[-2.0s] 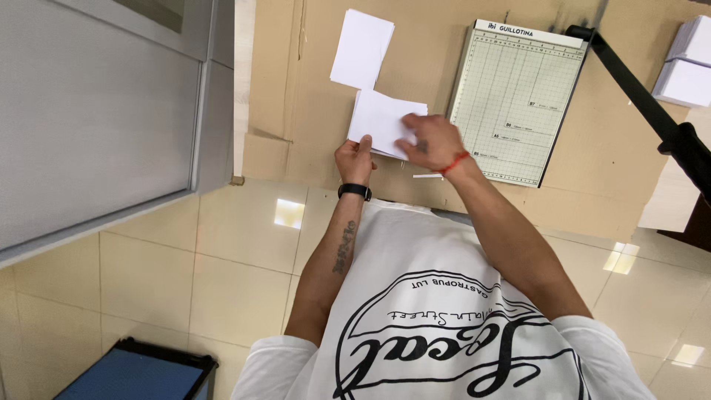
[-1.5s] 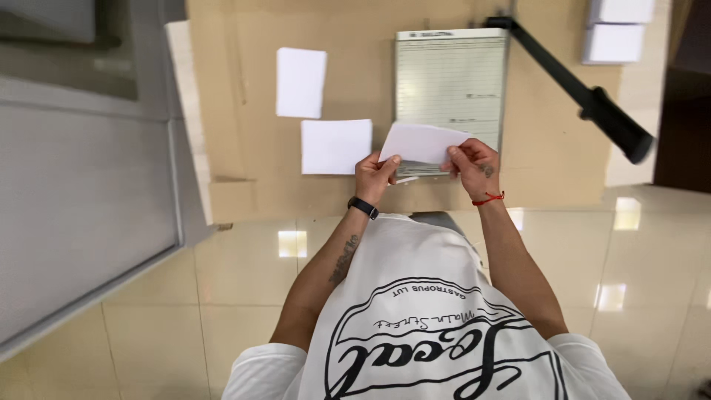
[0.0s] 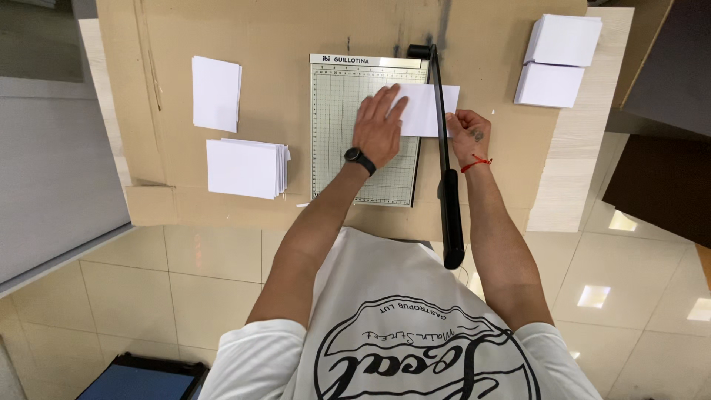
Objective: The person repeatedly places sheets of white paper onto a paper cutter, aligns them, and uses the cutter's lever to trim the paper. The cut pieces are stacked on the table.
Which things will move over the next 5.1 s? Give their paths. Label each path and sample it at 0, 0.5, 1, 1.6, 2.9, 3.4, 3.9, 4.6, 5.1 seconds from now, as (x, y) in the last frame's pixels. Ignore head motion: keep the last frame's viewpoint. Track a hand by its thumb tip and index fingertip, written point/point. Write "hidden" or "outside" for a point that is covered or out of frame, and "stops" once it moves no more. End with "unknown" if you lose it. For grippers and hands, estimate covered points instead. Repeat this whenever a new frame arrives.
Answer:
black paper cutter lever: (447, 164) (447, 164) (447, 164) (447, 164) (424, 179) (420, 160) (424, 165) (430, 133) (430, 133)
left hand: (394, 115)/(403, 95) (414, 123)/(419, 97) (417, 121)/(422, 95) unknown
right hand: (445, 111)/(445, 115) (454, 110)/(453, 113) (454, 107)/(453, 110) (453, 105)/(452, 108) (406, 257)/(427, 224) (401, 247)/(401, 249) (400, 248)/(409, 247) (417, 124)/(420, 120) (458, 130)/(459, 133)

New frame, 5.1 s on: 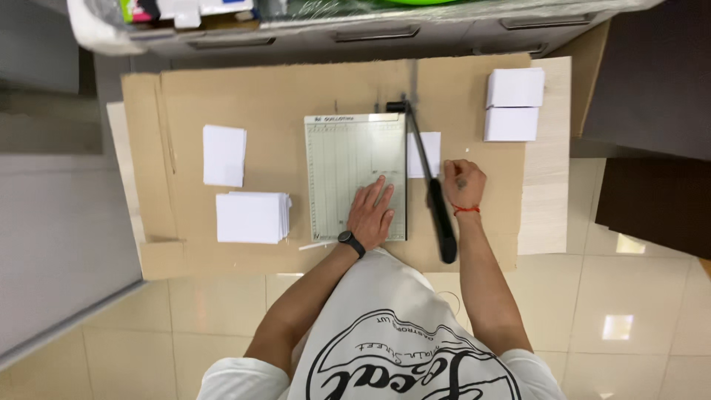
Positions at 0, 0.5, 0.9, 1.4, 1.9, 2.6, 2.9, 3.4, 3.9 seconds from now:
left hand: (394, 206)/(393, 182) (330, 251)/(329, 239) (251, 261)/(250, 255) (238, 246)/(243, 245) (238, 243)/(246, 245) (241, 242)/(246, 243) (237, 246)/(241, 246) (219, 250)/(217, 246) (221, 255)/(216, 247)
right hand: (446, 160)/(447, 162) (296, 219)/(301, 219) (258, 240)/(252, 224) (235, 221)/(225, 203) (241, 224)/(233, 196) (244, 248)/(222, 228) (237, 245)/(223, 231) (240, 246)/(228, 224) (244, 244)/(231, 221)

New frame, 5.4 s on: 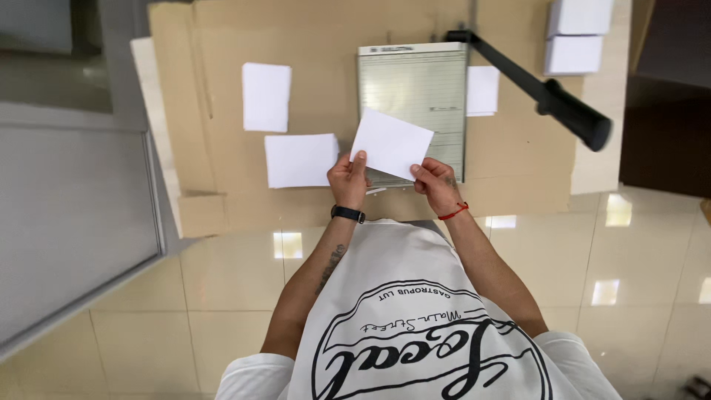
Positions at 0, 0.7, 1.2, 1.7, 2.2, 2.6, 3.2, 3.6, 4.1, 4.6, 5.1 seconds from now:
black paper cutter lever: (535, 89) (535, 89) (535, 89) (535, 89) (535, 89) (583, 59) (465, 133) (498, 131) (510, 106) stops
white paper sheet: (391, 144) (469, 89) (465, 92) (467, 92) (470, 87) (466, 87) (470, 89) (466, 89) (464, 96) (475, 94) (475, 94)
left hand: (361, 155)/(364, 153) (445, 88)/(442, 75) (456, 94)/(460, 77) (462, 94)/(462, 76) (468, 96)/(470, 75) (463, 99)/(465, 76) (464, 95)/(471, 73) (468, 97)/(474, 76) (466, 105)/(475, 81) (469, 133)/(464, 106) (422, 182)/(419, 163)
right hand: (411, 163)/(409, 166) (491, 98)/(491, 100) (489, 97)/(488, 100) (493, 94)/(489, 99) (514, 85)/(517, 86) (584, 131)/(560, 102) (460, 216)/(464, 217) (486, 213)/(491, 212) (491, 128)/(485, 123) (503, 102)/(500, 104) (433, 132)/(437, 144)

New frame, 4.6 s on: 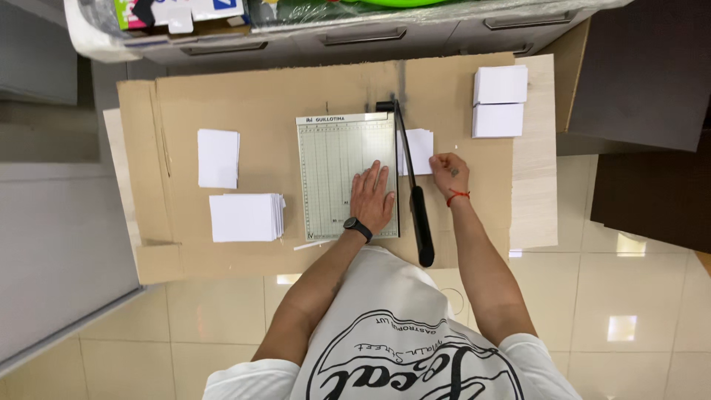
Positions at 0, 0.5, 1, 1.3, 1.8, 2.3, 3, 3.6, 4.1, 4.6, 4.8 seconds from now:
white paper sheet: hidden hidden (239, 209) (239, 209) (234, 209) (231, 209) (231, 212) (264, 201) (338, 215) (355, 194) (355, 196)
left hand: (394, 189)/(388, 164) (349, 235)/(348, 217) (273, 258)/(275, 252) (235, 256)/(232, 251) (218, 251)/(209, 243) (217, 250)/(206, 242) (210, 232)/(226, 242) (238, 222)/(245, 238) (302, 211)/(306, 216) (332, 200)/(337, 194) (332, 194)/(333, 201)
right hand: (434, 157)/(433, 158) (356, 190)/(362, 201) (251, 245)/(240, 231) (249, 242)/(239, 228) (240, 244)/(231, 226) (236, 243)/(227, 227) (231, 250)/(226, 230) (275, 225)/(280, 221) (342, 217)/(350, 198) (357, 202)/(355, 196) (357, 202)/(355, 201)

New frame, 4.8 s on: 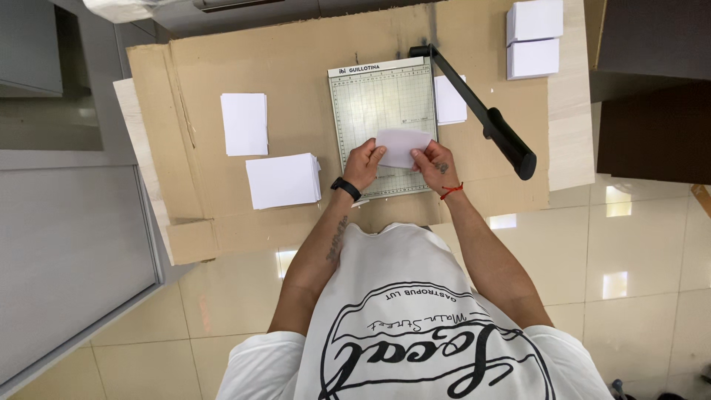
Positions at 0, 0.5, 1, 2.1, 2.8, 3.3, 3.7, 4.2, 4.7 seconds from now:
black paper cutter lever: (482, 112) (482, 112) (482, 112) (482, 112) (482, 112) (482, 112) (482, 112) (444, 133) (450, 138)
white paper sheet: (402, 148) (404, 151) (408, 140) (437, 96) (437, 96) (438, 96) (433, 95) (440, 94) (434, 100)
left hand: (384, 144)/(382, 153) (383, 152)/(387, 152) (382, 154)/(384, 157) (422, 103)/(428, 83) (427, 105)/(431, 83) (428, 108)/(432, 85) (426, 108)/(432, 85) (428, 107)/(435, 88) (436, 111)/(440, 91)
right hand: (412, 148)/(410, 148) (411, 151)/(411, 153) (418, 149)/(418, 150) (452, 100)/(457, 107) (457, 98)/(455, 104) (459, 99)/(457, 104) (561, 85)/(507, 86) (446, 215)/(444, 209) (448, 222)/(450, 223)

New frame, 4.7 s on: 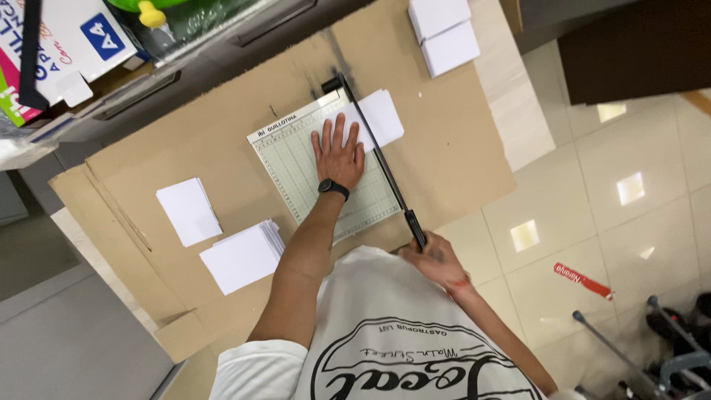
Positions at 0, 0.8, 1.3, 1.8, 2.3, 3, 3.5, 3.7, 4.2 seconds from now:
left hand: (362, 139)/(358, 120) (361, 141)/(358, 118) (359, 196)/(349, 175) (324, 251)/(321, 237) (254, 293)/(240, 290) (235, 303)/(216, 291) (232, 306)/(215, 302) (230, 308)/(213, 304) (229, 305)/(210, 302)
right hand: (407, 248)/(411, 247) (365, 131)/(368, 128) (393, 139)/(398, 145) (254, 280)/(257, 272) (256, 282)/(240, 268) (248, 286)/(234, 279) (247, 284)/(231, 273) (249, 283)/(228, 268) (245, 286)/(225, 269)

